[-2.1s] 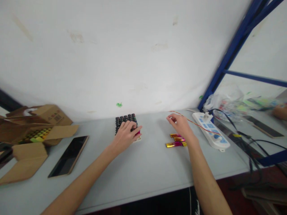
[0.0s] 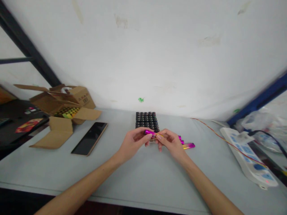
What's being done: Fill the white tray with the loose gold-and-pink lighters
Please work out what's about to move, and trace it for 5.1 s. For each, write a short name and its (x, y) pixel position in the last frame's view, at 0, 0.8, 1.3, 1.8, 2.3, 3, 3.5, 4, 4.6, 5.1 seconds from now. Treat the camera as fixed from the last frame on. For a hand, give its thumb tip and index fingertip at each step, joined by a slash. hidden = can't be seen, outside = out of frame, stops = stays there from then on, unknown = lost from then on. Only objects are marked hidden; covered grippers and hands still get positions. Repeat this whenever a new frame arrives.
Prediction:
gold-and-pink lighter: (151, 133) (141, 137) (140, 138) (130, 124) (137, 136) (136, 136) (137, 135) hidden hidden hidden
gold-and-pink lighter: (179, 137) (179, 137) (179, 137) (179, 137) (179, 137) (174, 134) (175, 131) (176, 130) (155, 146) (148, 142)
left hand: (153, 136)/(153, 135) (145, 128)/(142, 142) (144, 130)/(142, 142) (133, 120)/(134, 125) (139, 136)/(139, 134) (138, 138)/(133, 133) (142, 136)/(133, 142) (146, 138)/(139, 149) (159, 149)/(157, 147) (150, 133)/(150, 147)
right hand: (157, 137)/(157, 138) (169, 130)/(175, 143) (163, 136)/(159, 125) (165, 133)/(171, 144) (187, 129)/(182, 121) (175, 140)/(176, 136) (175, 136)/(177, 139) (182, 127)/(184, 137) (158, 141)/(164, 148) (177, 126)/(181, 141)

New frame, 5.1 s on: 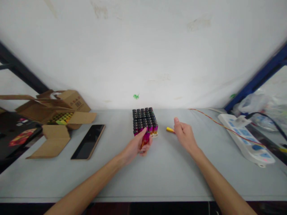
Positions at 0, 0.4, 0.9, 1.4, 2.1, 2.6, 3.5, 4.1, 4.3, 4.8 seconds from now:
gold-and-pink lighter: (145, 139) (141, 139) (139, 136) (141, 132) (139, 132) (140, 132) hidden hidden hidden hidden
gold-and-pink lighter: (172, 130) (172, 130) (172, 130) (172, 130) (175, 132) (173, 127) (152, 145) (147, 140) (145, 142) (145, 140)
left hand: (148, 129)/(149, 143) (144, 132)/(140, 144) (141, 125)/(145, 132) (144, 131)/(145, 127) (141, 133)/(143, 131) (142, 132)/(145, 126) (157, 143)/(155, 141) (149, 131)/(149, 144) (148, 132)/(145, 146) (147, 133)/(145, 144)
right hand: (174, 119)/(179, 133) (166, 125)/(164, 116) (169, 123)/(173, 131) (182, 119)/(176, 120) (172, 132)/(171, 129) (170, 129)/(169, 126) (171, 124)/(176, 131) (170, 128)/(164, 124) (169, 130)/(162, 120) (168, 131)/(161, 123)

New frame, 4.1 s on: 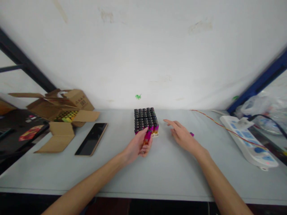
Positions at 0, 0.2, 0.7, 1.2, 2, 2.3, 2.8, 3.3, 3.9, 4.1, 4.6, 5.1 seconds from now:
gold-and-pink lighter: (147, 137) (145, 139) (145, 138) (146, 128) (148, 131) (149, 131) (147, 130) hidden hidden hidden hidden hidden
gold-and-pink lighter: (191, 134) (191, 134) (191, 134) hidden hidden (187, 137) (181, 132) (154, 130) (152, 134) (147, 138) (142, 138) (145, 136)
left hand: (150, 130)/(149, 143) (149, 131)/(145, 144) (148, 132)/(145, 142) (145, 127)/(149, 130) (148, 132)/(150, 128) (148, 131)/(150, 128) (147, 132)/(151, 128) (151, 134)/(150, 129) (156, 139)/(154, 138) (154, 136)/(150, 137) (145, 129)/(142, 142) (146, 127)/(149, 135)
right hand: (171, 128)/(165, 124) (170, 130)/(163, 120) (168, 131)/(162, 123) (173, 122)/(179, 133) (174, 124)/(170, 118) (185, 135)/(181, 130) (180, 134)/(179, 132) (159, 133)/(155, 127) (156, 134)/(153, 130) (163, 126)/(159, 125) (163, 127)/(160, 128) (160, 132)/(159, 132)

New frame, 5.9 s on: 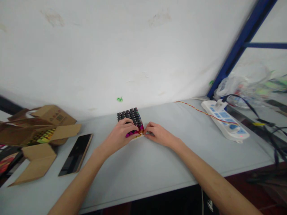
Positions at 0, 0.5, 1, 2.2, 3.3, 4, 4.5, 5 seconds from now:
white tray of lighters: (131, 122) (131, 122) (131, 122) (142, 129) stops
left hand: (139, 134)/(139, 132) (139, 133)/(145, 127) (109, 122)/(113, 117) (125, 118)/(130, 114) (123, 116)/(130, 114) (115, 118)/(123, 116) (125, 119)/(126, 117) (127, 120)/(130, 116)
right hand: (145, 135)/(143, 135) (145, 136)/(144, 137) (145, 118)/(145, 114) (154, 112)/(147, 111) (152, 111)/(145, 111) (166, 106)/(157, 109) (158, 109)/(153, 109) (145, 121)/(144, 112)

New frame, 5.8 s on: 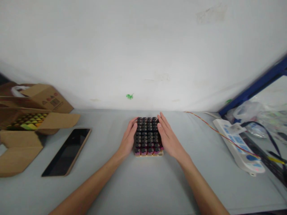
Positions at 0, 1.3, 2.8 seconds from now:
left hand: (137, 123)/(140, 118) (139, 125)/(140, 119) (129, 121)/(136, 117)
right hand: (157, 125)/(156, 115) (152, 127)/(151, 115) (168, 121)/(161, 116)

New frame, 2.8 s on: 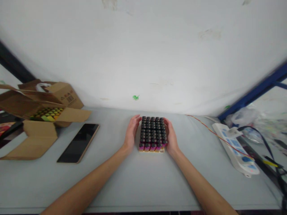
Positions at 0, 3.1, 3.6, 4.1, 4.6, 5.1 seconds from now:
left hand: (136, 119)/(141, 116) (138, 120)/(141, 118) (139, 121)/(143, 119) (138, 118)/(142, 116) (147, 151)/(147, 116) (148, 142)/(146, 114)

